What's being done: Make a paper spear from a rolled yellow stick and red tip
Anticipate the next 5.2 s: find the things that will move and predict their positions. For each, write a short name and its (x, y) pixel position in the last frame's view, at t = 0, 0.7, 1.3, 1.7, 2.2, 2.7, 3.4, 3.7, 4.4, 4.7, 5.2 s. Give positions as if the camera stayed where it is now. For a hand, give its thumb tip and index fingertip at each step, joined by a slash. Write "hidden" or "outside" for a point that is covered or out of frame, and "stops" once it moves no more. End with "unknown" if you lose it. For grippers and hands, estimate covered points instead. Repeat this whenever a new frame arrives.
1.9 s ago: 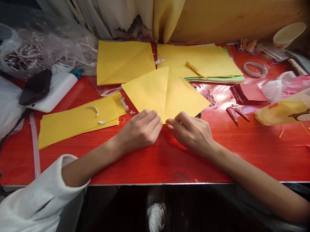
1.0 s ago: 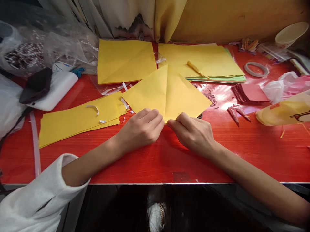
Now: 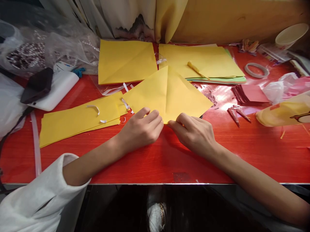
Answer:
yellow paper sheet (rolls into a stick): (167, 97) (167, 98) (166, 98) (165, 99) (165, 99) (166, 100) (167, 100) stops
left hand: (159, 123)/(157, 124) (161, 123)/(161, 121) (161, 125)/(162, 122) (161, 125)/(161, 122) (162, 125)/(166, 118) (159, 122)/(158, 121) (161, 123)/(158, 122) (161, 124)/(162, 120) stops

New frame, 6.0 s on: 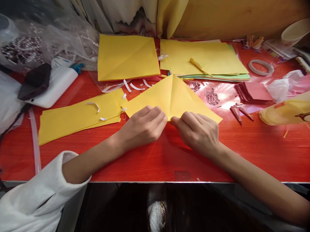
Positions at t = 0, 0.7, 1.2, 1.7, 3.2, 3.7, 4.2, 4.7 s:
right hand: (176, 121)/(180, 126) (176, 121)/(182, 128) (176, 121)/(180, 126) (176, 120)/(177, 122) (177, 120)/(176, 122) (179, 121)/(176, 123) (178, 121)/(176, 125) (175, 122)/(174, 121)

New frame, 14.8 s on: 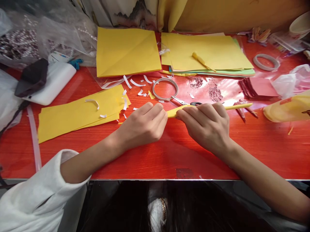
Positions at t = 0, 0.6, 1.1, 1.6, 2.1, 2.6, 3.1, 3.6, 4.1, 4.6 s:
left hand: (165, 118)/(159, 118) (164, 118)/(160, 115) (164, 118)/(159, 115) (164, 118)/(158, 116) (164, 119)/(159, 117) (164, 119)/(157, 120) (164, 119)/(156, 119) (165, 120)/(157, 121) (162, 116)/(157, 114) (163, 117)/(164, 110)

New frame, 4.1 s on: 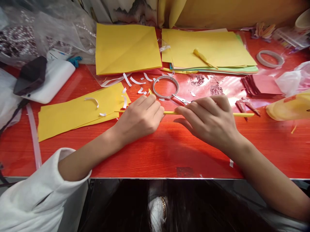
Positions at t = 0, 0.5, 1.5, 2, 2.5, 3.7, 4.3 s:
yellow paper sheet (rolls into a stick): (173, 113) (175, 112) (179, 111) (178, 115) (178, 114) (181, 93) (211, 96)
left hand: (163, 114)/(157, 112) (164, 115)/(164, 108) (166, 114)/(173, 109) (170, 118)/(172, 114) (169, 119)/(170, 117) (184, 135)/(192, 129) (239, 156)/(229, 151)
right hand: (183, 116)/(179, 112) (185, 112)/(183, 113) (188, 112)/(187, 111) (182, 117)/(183, 113) (184, 115)/(187, 113) (206, 102)/(209, 110) (239, 106)/(236, 118)

